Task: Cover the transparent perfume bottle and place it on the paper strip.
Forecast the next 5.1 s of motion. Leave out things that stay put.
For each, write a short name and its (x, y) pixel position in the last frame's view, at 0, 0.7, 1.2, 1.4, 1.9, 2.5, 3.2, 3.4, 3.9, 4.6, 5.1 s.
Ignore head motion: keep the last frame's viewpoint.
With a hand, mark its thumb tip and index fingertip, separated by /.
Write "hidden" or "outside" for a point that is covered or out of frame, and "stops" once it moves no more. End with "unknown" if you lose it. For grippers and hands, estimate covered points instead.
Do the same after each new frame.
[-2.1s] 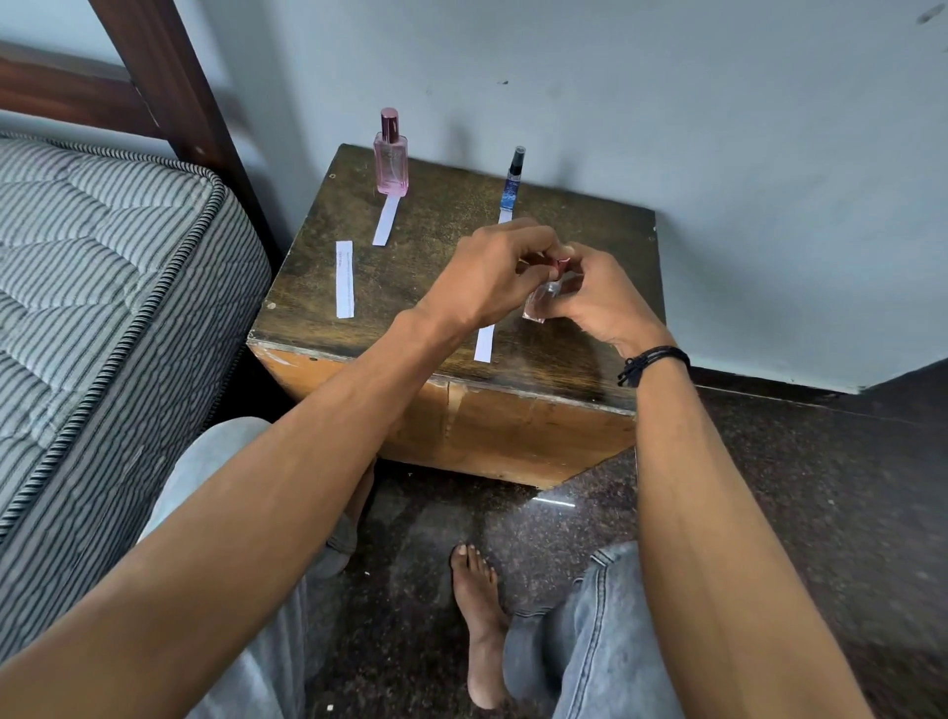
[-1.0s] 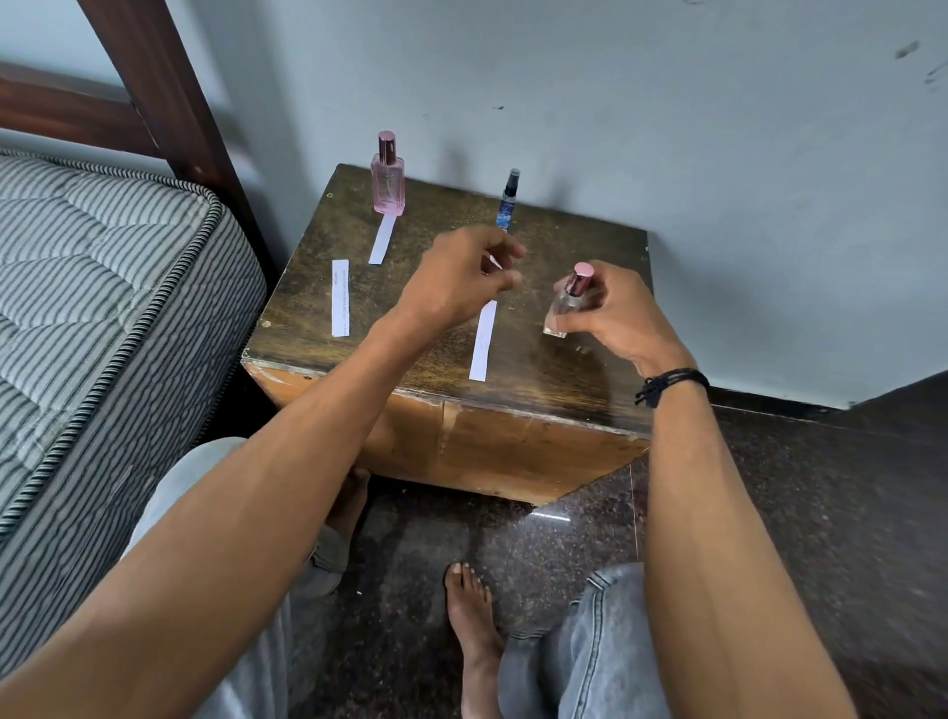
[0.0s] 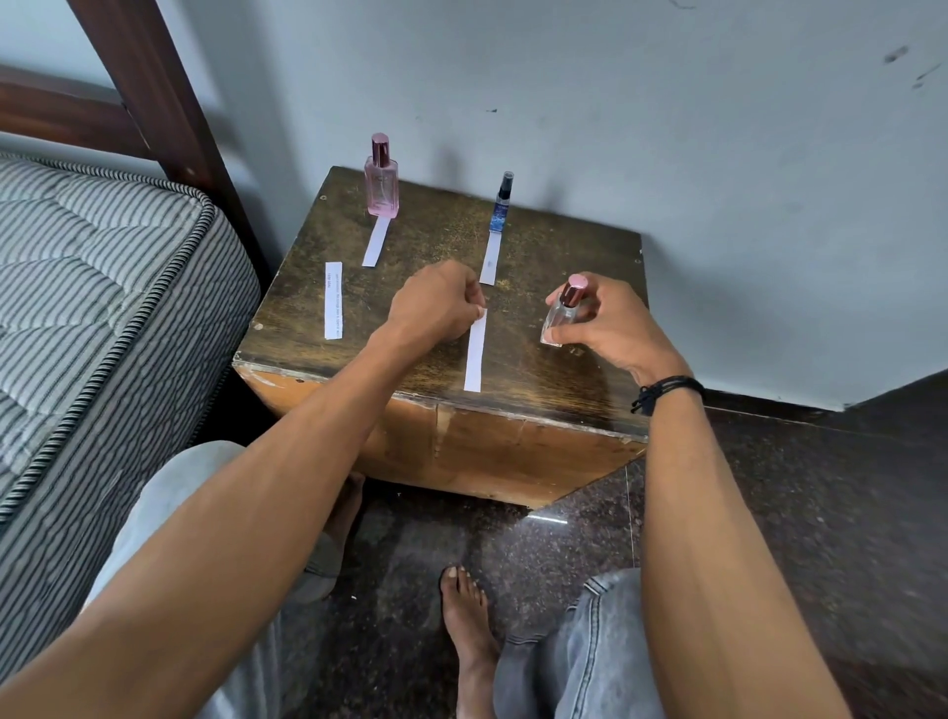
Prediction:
clear glass perfume bottle: (558, 322) (516, 291) (514, 286) (505, 286) (473, 292) (466, 301) stops
metallic pink bottle cap: (573, 289) (528, 256) (528, 251) (520, 252) (484, 256) (473, 264) stops
white paper strip: (476, 350) (468, 347) (446, 308) (439, 283) (433, 285) (475, 279) (536, 300) (543, 289) (584, 298) (598, 275) (598, 278)
left hand: (477, 307)/(479, 307) (445, 312)/(451, 311) (439, 265)/(443, 256) (432, 239)/(438, 229) (428, 239)/(435, 226) (476, 231)/(482, 218) (542, 245)/(546, 219) (541, 247)/(548, 230) (554, 244)/(568, 248) (610, 351)/(591, 314) (621, 357)/(600, 316)
right hand: (545, 338)/(549, 305) (500, 308)/(505, 272) (498, 302)/(503, 268) (491, 301)/(496, 267) (457, 305)/(468, 266) (499, 308)/(492, 257) (553, 257)/(553, 249) (561, 251)/(560, 246) (601, 262)/(600, 263) (607, 246)/(608, 244) (609, 248)/(607, 249)

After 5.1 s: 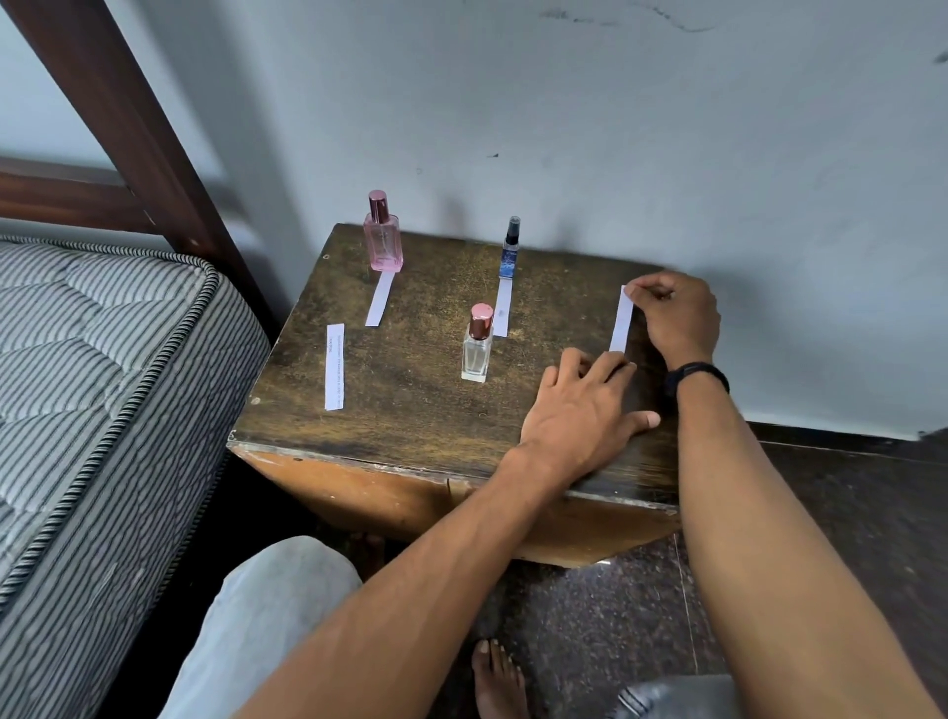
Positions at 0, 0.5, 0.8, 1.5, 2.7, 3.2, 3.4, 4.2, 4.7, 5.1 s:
clear glass perfume bottle: (476, 357) (476, 357) (476, 357) (476, 357) (476, 357) (476, 357) (476, 357) (476, 357) (482, 354) (576, 298)
metallic pink bottle cap: (480, 320) (480, 320) (480, 320) (480, 320) (480, 320) (480, 320) (480, 320) (480, 320) (482, 316) (582, 257)
left hand: (655, 411)/(627, 364) (659, 405)/(628, 352) (663, 411)/(631, 354) (670, 421)/(635, 351) (672, 419)/(630, 350) (675, 422)/(636, 347) (663, 413)/(629, 342) (418, 268)/(434, 234) (468, 366)/(473, 344) (563, 317)/(561, 284)
right hand: (631, 286)/(629, 287) (631, 287)/(632, 287) (627, 284)/(638, 285) (625, 283)/(637, 288) (628, 283)/(639, 287) (638, 271)/(647, 279) (649, 269)/(648, 282) (506, 371)/(509, 321) (481, 363)/(487, 337) (576, 304)/(583, 273)

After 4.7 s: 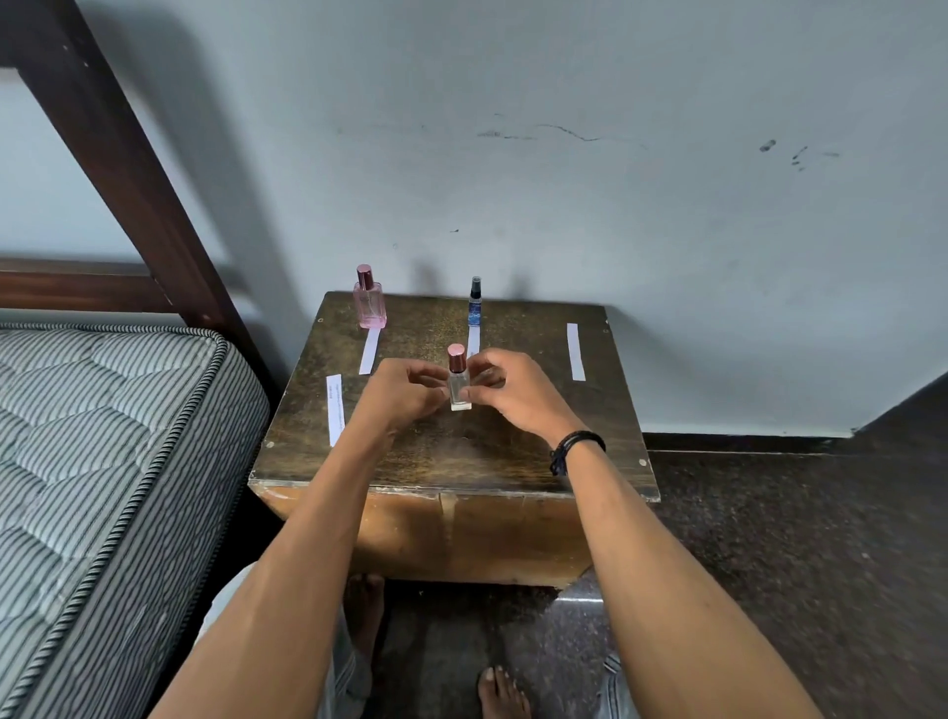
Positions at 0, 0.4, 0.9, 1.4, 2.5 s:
clear glass perfume bottle: (459, 388) (530, 337) (579, 318) stops
metallic pink bottle cap: (456, 357) (531, 305) (587, 297) stops
left hand: (448, 399)/(450, 380) (520, 353)/(516, 327) (551, 355)/(569, 315) (561, 348)/(573, 308) (560, 355)/(567, 320)
right hand: (458, 395)/(462, 374) (531, 342)/(534, 317) (586, 323)/(592, 302) (583, 317)/(589, 300) (587, 324)/(596, 305)

